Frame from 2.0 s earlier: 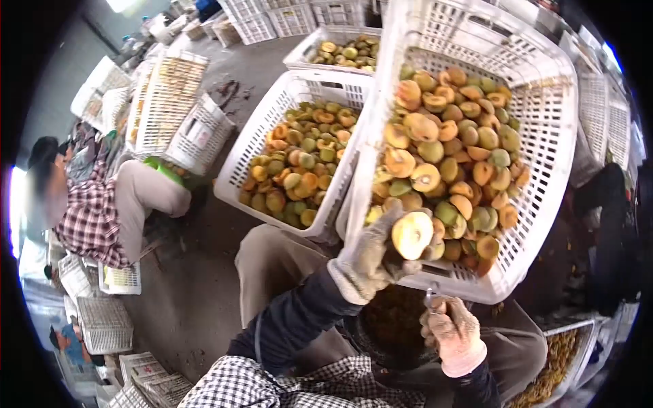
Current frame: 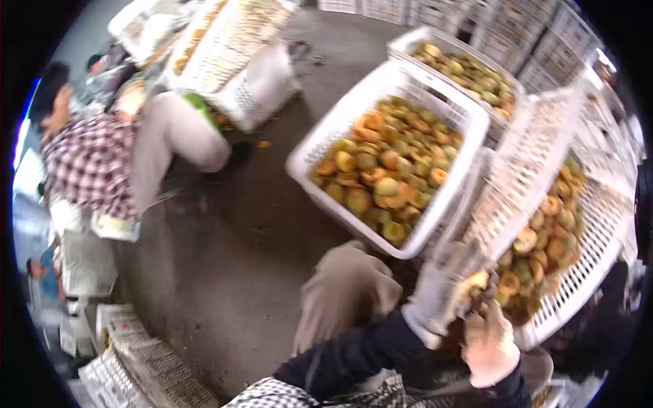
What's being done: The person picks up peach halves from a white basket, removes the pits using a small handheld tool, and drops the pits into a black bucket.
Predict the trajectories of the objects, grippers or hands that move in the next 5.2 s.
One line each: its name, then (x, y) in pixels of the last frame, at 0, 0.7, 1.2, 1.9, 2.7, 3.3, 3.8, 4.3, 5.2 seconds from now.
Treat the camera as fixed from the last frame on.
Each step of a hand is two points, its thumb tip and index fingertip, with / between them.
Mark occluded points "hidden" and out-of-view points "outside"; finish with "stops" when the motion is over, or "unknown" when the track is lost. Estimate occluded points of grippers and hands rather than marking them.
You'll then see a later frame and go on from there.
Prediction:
metal loop pitting tool with wooden handle: (487, 298) (413, 289) (415, 295) (449, 372) (516, 355) (528, 332) (508, 332) (506, 340) (512, 356)
yellow peach half: (472, 285) (408, 269) (414, 276) (482, 308) hidden hidden hidden hidden hidden
pale yellow-green peach half: hidden hidden hidden hidden (520, 301) (542, 322) (524, 321) (521, 332) (515, 336)
left hand: (465, 246)/(478, 246) (402, 224)/(416, 246) (420, 234)/(427, 258) (498, 256)/(493, 285) (521, 303)/(528, 281) (552, 302)/(548, 310) (536, 291)/(526, 306) (536, 305)/(527, 322) (532, 306)/(524, 328)
right hand: (471, 323)/(477, 311) (401, 311)/(408, 301) (418, 297)/(414, 330) (458, 379)/(448, 381) (511, 369)/(511, 360) (525, 343)/(523, 342) (502, 345)/(504, 339) (508, 353)/(491, 358) (519, 356)/(501, 377)

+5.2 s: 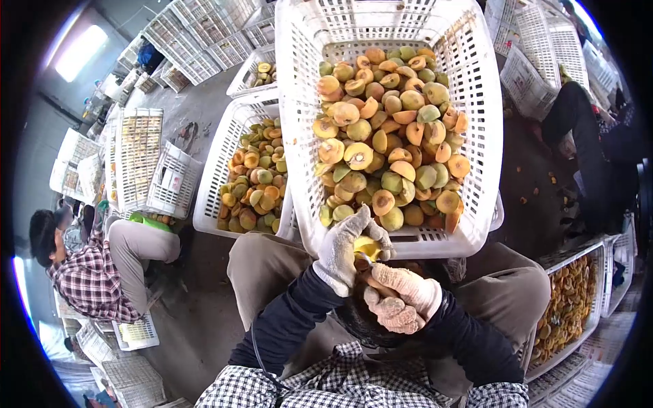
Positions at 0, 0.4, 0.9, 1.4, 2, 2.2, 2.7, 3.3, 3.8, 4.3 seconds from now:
metal loop pitting tool with wooden handle: (367, 271) (382, 303) (400, 277) (373, 246) (344, 251) (337, 250) (350, 251) (356, 252) (364, 251) (359, 244)
pale yellow-green peach half: (365, 248) (288, 224) hidden hidden hidden hidden hidden hidden hidden hidden
yellow peach half with pale pit: (358, 156) (358, 156) (358, 181) (358, 222) (332, 239) (328, 239) (338, 230) (342, 237) (350, 235) (352, 233)
left hand: (362, 208)/(373, 234) (278, 189)/(282, 199) (364, 154)/(355, 138) (341, 175)/(374, 193) (314, 198)/(333, 214) (314, 199)/(334, 217) (318, 201)/(344, 208) (328, 208)/(349, 215) (330, 209)/(360, 213) (335, 191)/(366, 212)
right hand: (378, 267)/(376, 301) (383, 307)/(388, 312) (403, 291)/(407, 279) (384, 266)/(382, 257) (345, 267)/(350, 244) (337, 262)/(342, 272) (353, 282)/(347, 263) (357, 265)/(375, 261) (361, 265)/(372, 265) (358, 254)/(355, 274)

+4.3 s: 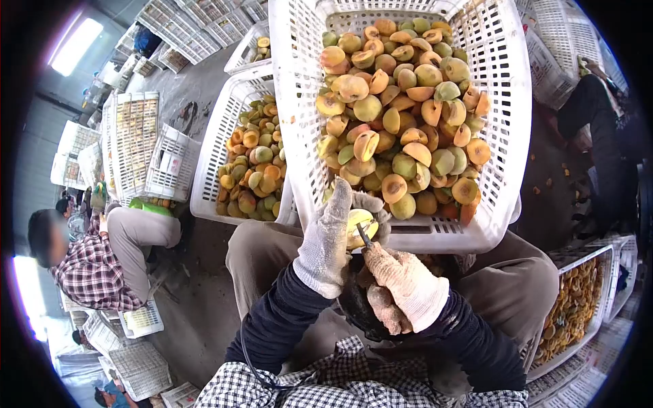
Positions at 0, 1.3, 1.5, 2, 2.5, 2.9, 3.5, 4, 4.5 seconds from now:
metal loop pitting tool with wooden handle: (367, 243) (396, 293) (402, 296) (415, 252) (384, 249) (370, 251) (370, 260) (370, 294) (408, 296)
yellow peach half with pale pit: (359, 227) (227, 193) hidden hidden hidden hidden hidden hidden hidden
orange peach half: hidden hidden hidden (397, 222) (364, 234) (359, 235) (367, 240) (363, 263) hidden
yellow-orange peach half: (366, 146) (366, 146) (366, 146) (366, 146) (366, 146) (366, 146) (366, 146) (366, 146) (355, 161)
left hand: (340, 181)/(376, 204) (258, 163)/(246, 152) (399, 186)/(383, 174) (396, 185)/(414, 197) (357, 189)/(377, 210) (340, 194)/(367, 216) (355, 198)/(376, 229) (357, 211)/(361, 237) (385, 145)/(361, 126)
right hand: (366, 256)/(361, 276) (393, 313)/(400, 305) (408, 309)/(415, 302) (415, 273)/(421, 263) (381, 264)/(399, 259) (372, 259)/(368, 285) (374, 263)/(372, 291) (374, 305)/(379, 324) (413, 304)/(424, 302)

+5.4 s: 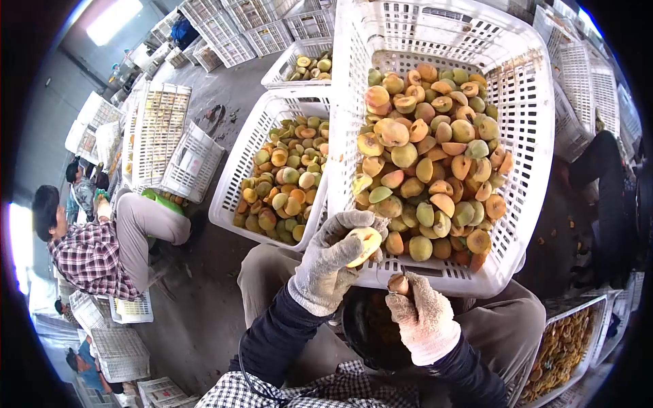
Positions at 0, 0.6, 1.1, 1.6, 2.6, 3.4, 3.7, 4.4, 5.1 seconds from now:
metal loop pitting tool with wooden handle: (396, 280) (364, 279) (359, 285) (360, 288) (382, 291) (406, 308) (375, 351) (431, 330) (410, 292)
yellow-orange peach half: (362, 246) (345, 263) (348, 267) (349, 273) (379, 279) (403, 293) (354, 280) hidden hidden
yellow peach half: hidden hidden hidden hidden hidden hidden hidden (427, 250) (401, 275)
left hand: (359, 243)/(368, 220) (331, 233)/(356, 239) (333, 234)/(356, 249) (342, 240)/(360, 258) (377, 252)/(392, 261) (403, 248)/(404, 282) (342, 240)/(344, 261) (431, 253)/(423, 228) (393, 242)/(414, 255)
right hand: (389, 301)/(398, 290) (367, 295)/(372, 279) (353, 295)/(363, 268) (353, 298)/(361, 290) (378, 298)/(374, 314) (409, 307)/(405, 340) (387, 357)/(388, 377) (430, 340)/(434, 333) (407, 307)/(418, 303)

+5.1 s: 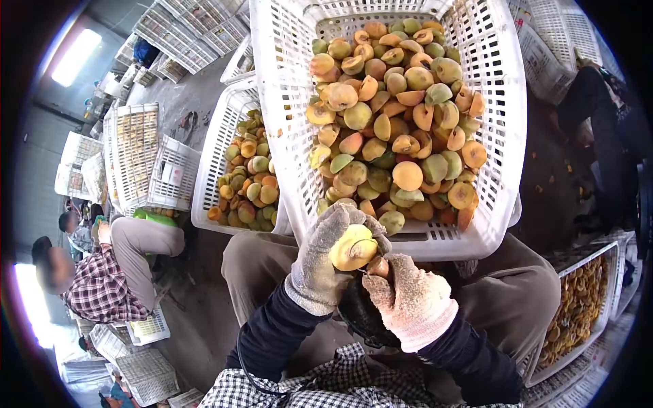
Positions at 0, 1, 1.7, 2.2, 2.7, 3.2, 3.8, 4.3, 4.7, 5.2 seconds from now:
metal loop pitting tool with wooden handle: (374, 264) (359, 277) (373, 282) (371, 284) (369, 288) (374, 287) (370, 288) (373, 298) stops
yellow peach half: (353, 247) (346, 268) (348, 266) (359, 273) (365, 273) (363, 280) (362, 271) (374, 281) (383, 281) (370, 276)
left hand: (334, 210)/(367, 222) (346, 241)/(349, 241) (345, 230)/(359, 242) (365, 243)/(364, 251) (361, 241)/(364, 247) (366, 251)/(367, 257) (359, 244)/(359, 251) (380, 257)/(375, 261) (384, 261)/(381, 266) (365, 242)/(379, 259)
right hand: (374, 282)/(386, 275) (359, 287)/(373, 279) (370, 297)/(385, 286) (367, 294)/(379, 289) (366, 298)/(373, 295) (365, 301)/(379, 289) (366, 304)/(363, 301) (359, 313)/(349, 309) (359, 324)/(372, 327) (361, 327)/(377, 332)

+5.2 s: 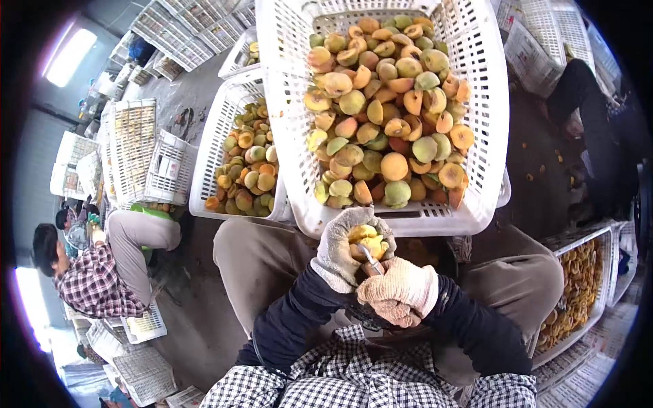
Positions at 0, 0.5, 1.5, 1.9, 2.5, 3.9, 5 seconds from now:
metal loop pitting tool with wooden handle: (372, 264) (396, 280) (356, 226) (344, 220) (332, 232) (341, 254) (398, 269)
yellow-orange peach half: hidden hidden (323, 188) (314, 200) (315, 216) (335, 234) hidden
left hand: (362, 209)/(376, 226) (295, 168)/(288, 163) (315, 184)/(326, 166) (298, 177)/(327, 179) (305, 188)/(322, 196) (341, 202)/(348, 224) (363, 169)/(362, 167)
right hand: (361, 293)/(376, 299) (394, 286)/(407, 281) (353, 246)/(361, 231) (345, 237)/(353, 233) (323, 241)/(338, 241) (348, 257)/(349, 291) (396, 287)/(396, 274)

